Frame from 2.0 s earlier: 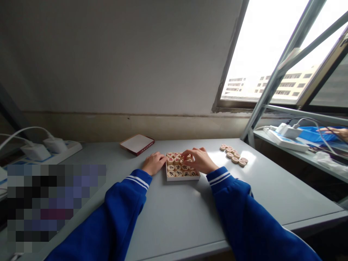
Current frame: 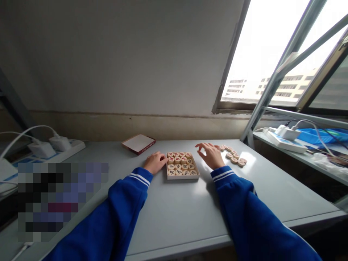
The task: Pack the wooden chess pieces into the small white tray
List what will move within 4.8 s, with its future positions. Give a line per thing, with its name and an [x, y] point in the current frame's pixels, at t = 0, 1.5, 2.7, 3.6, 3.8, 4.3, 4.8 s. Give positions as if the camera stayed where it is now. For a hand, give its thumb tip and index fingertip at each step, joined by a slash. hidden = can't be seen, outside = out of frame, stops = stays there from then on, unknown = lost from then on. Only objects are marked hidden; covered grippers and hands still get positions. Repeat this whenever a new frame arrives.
round wooden chess piece: hidden hidden [205, 149] [174, 160] [171, 165] stops
right hand: [198, 151]/[196, 147] [191, 161]/[189, 155] [203, 149]/[206, 149] [172, 166]/[171, 161] [180, 158]/[178, 155] [227, 149]/[232, 148] [227, 158]/[227, 158]

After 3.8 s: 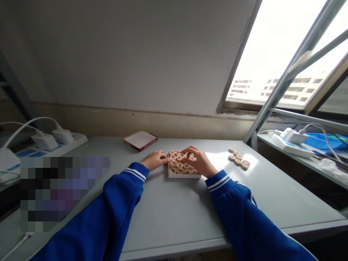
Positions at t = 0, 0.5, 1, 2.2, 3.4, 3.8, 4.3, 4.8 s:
round wooden chess piece: hidden hidden [232, 161] [180, 164] stops
right hand: [182, 157]/[181, 153] [230, 150]/[236, 149] [229, 160]/[230, 159] [186, 161]/[184, 161] [189, 162]/[189, 157] [190, 163]/[192, 164] [230, 158]/[228, 154] [218, 159]/[219, 158]

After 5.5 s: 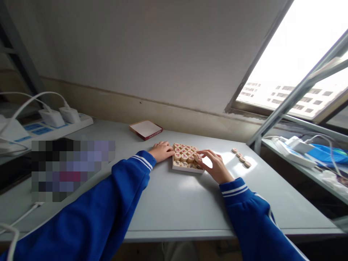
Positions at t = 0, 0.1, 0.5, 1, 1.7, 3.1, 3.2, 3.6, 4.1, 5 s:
round wooden chess piece: hidden hidden hidden hidden [212, 150] [179, 161] stops
round wooden chess piece: hidden hidden hidden hidden hidden [219, 154] [219, 154] [219, 154] [219, 155] [186, 163]
right hand: [199, 160]/[197, 154] [199, 160]/[198, 154] [207, 155]/[205, 150] [230, 150]/[234, 146] [212, 151]/[210, 149] [184, 159]/[183, 159] [184, 159]/[185, 160] [184, 160]/[186, 164] [218, 153]/[218, 155] [199, 155]/[199, 153]

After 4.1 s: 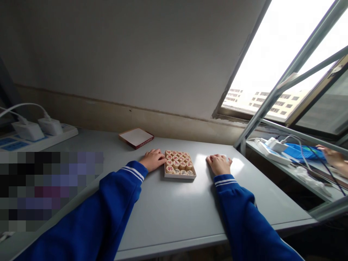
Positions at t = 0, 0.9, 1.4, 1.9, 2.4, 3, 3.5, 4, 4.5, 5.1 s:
red and yellow box lid: [136, 138] [136, 138] [136, 138] [136, 138] [136, 138] [136, 138] [142, 137] [184, 135] [196, 158] [183, 164]
round wooden chess piece: [209, 159] [177, 169] stops
round wooden chess piece: hidden hidden [212, 164] [188, 169] stops
round wooden chess piece: [218, 166] [218, 166] [218, 166] [218, 166] [207, 167] [196, 168] [194, 171] [189, 169] stops
left hand: [166, 159]/[164, 162] [166, 159]/[164, 163] [167, 159]/[164, 163] [166, 159]/[164, 162] [165, 158]/[164, 163] [159, 149]/[160, 148] [145, 147]/[147, 146] [170, 142]/[168, 136] [186, 154]/[173, 142] [174, 158]/[172, 149]
right hand: [208, 157]/[208, 159] [190, 161]/[189, 159] [213, 162]/[209, 160] [187, 174]/[185, 166] [213, 160]/[214, 157] [194, 172]/[194, 165] [191, 175]/[191, 168] [211, 164]/[215, 149] [208, 176]/[212, 158] [190, 180]/[188, 162]

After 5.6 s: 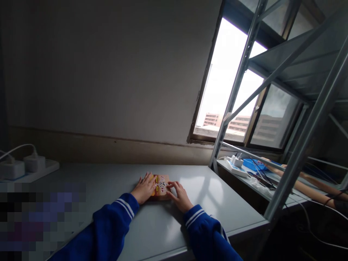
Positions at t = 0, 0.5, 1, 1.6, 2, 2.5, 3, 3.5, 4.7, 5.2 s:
red and yellow box lid: [159, 186] [155, 179] [156, 179] [154, 186] [156, 174] [171, 171] [104, 172] [109, 170] stops
left hand: [154, 185]/[158, 179] [146, 164]/[141, 159] [150, 170]/[147, 167] [145, 181]/[147, 176] [146, 168]/[142, 155] unknown
right hand: [166, 191]/[166, 187] [159, 169]/[161, 165] [159, 172]/[159, 167] [159, 180]/[159, 172] [161, 173]/[164, 158] [171, 182]/[179, 163] [170, 171]/[169, 164] [164, 174]/[161, 173] [160, 177]/[158, 176] [162, 179]/[160, 174]

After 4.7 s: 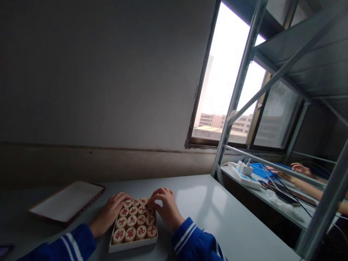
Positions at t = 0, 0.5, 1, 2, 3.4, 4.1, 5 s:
round wooden chess piece: [151, 204] [151, 202] [172, 190] hidden [171, 195] hidden hidden
round wooden chess piece: hidden hidden [150, 211] [160, 205] [167, 203] hidden hidden
round wooden chess piece: hidden hidden hidden hidden [173, 206] [165, 210] hidden
right hand: [149, 204]/[147, 202] [152, 205]/[149, 199] [171, 187]/[171, 188] [160, 205]/[161, 200] [172, 206]/[174, 202] [162, 213]/[163, 210] [170, 198]/[163, 194]

